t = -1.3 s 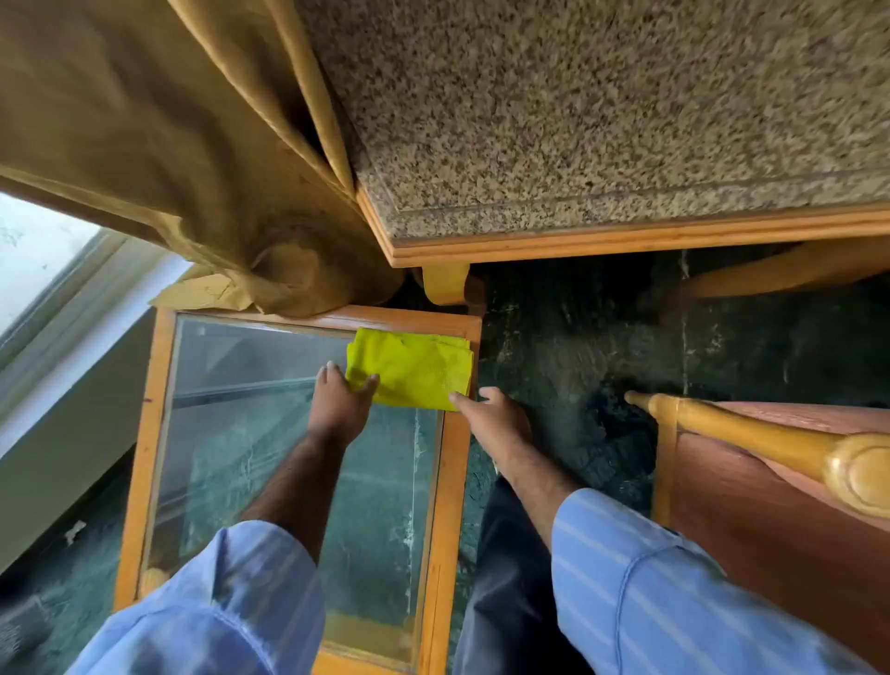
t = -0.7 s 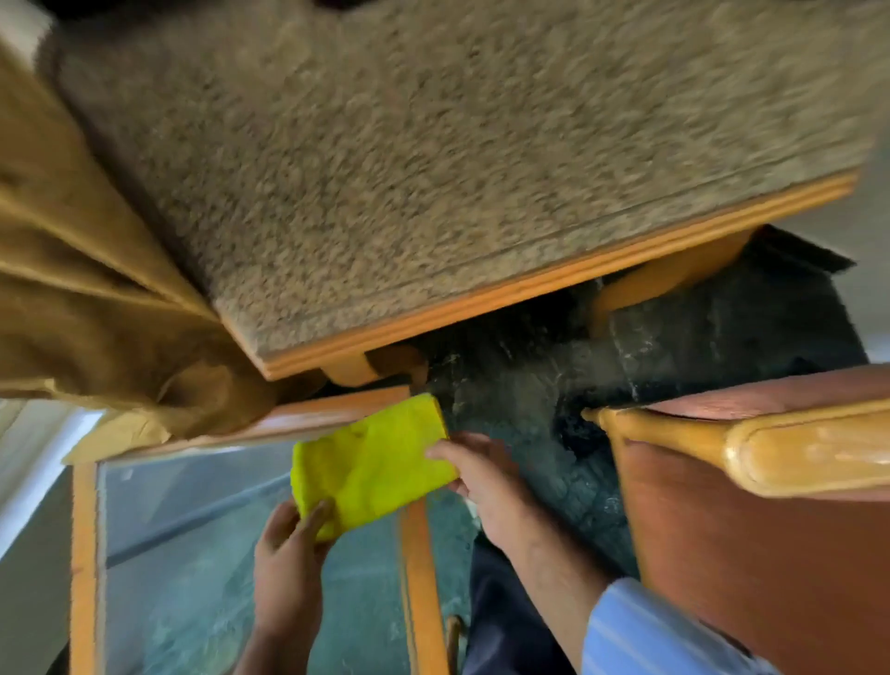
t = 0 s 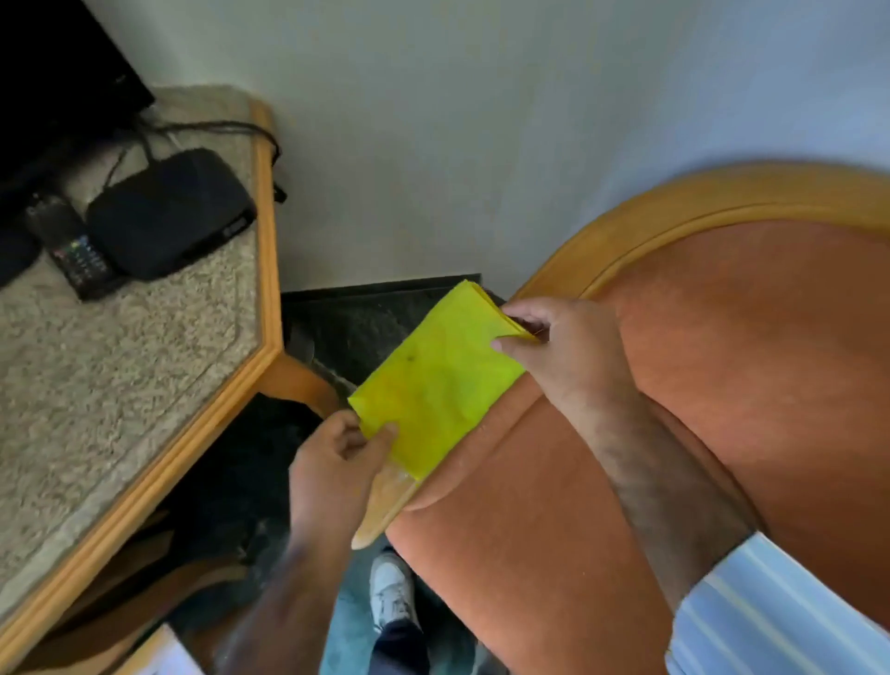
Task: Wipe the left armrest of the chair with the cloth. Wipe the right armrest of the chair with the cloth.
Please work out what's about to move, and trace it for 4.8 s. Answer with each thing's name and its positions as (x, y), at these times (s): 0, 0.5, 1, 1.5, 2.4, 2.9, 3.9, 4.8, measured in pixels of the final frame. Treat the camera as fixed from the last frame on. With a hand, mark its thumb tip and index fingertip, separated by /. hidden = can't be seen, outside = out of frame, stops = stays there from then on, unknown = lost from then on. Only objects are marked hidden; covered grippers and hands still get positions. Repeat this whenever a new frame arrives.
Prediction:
folded yellow cloth: (439, 376) (461, 373) (427, 414) (430, 414) (494, 370) outside outside outside
left hand: (391, 424)/(381, 429) (479, 426)/(469, 360) (446, 466)/(444, 404) (471, 447)/(465, 386) (527, 319)/(516, 311) outside outside outside
right hand: (490, 347)/(492, 317) (508, 290)/(530, 249) (533, 250)/(531, 232) (533, 252)/(528, 233) (475, 441)/(480, 442) outside outside outside

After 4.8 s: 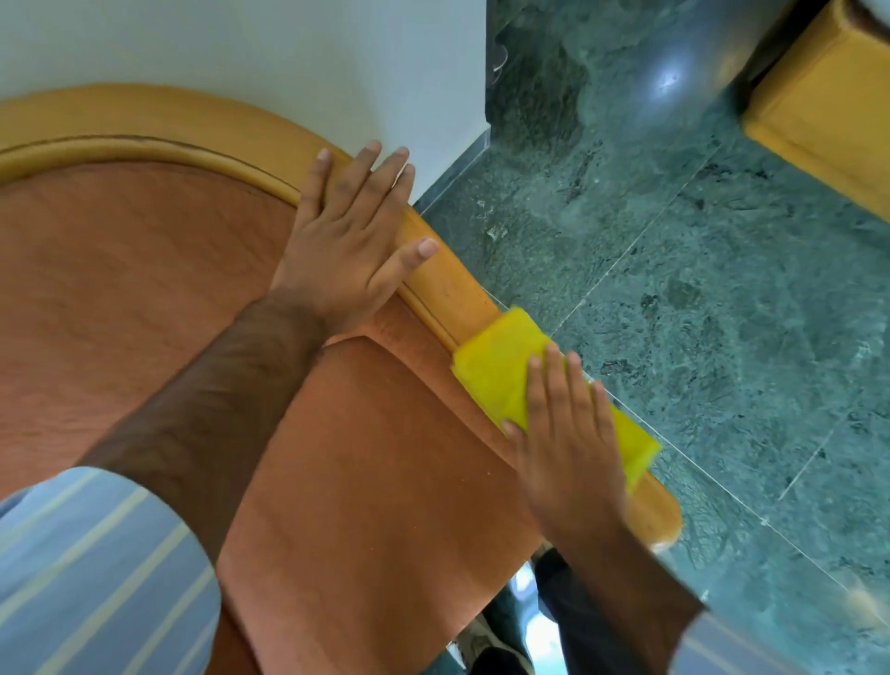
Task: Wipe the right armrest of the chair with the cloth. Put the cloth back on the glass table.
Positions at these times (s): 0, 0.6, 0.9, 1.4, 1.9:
folded yellow cloth: (548, 399) (518, 368) (499, 361) outside outside
left hand: (428, 238)/(403, 171) (508, 308)/(487, 268) (429, 309)/(383, 304) outside outside
right hand: (507, 409)/(543, 355) (562, 400)/(581, 384) (598, 341)/(578, 320) outside/(208, 624) outside

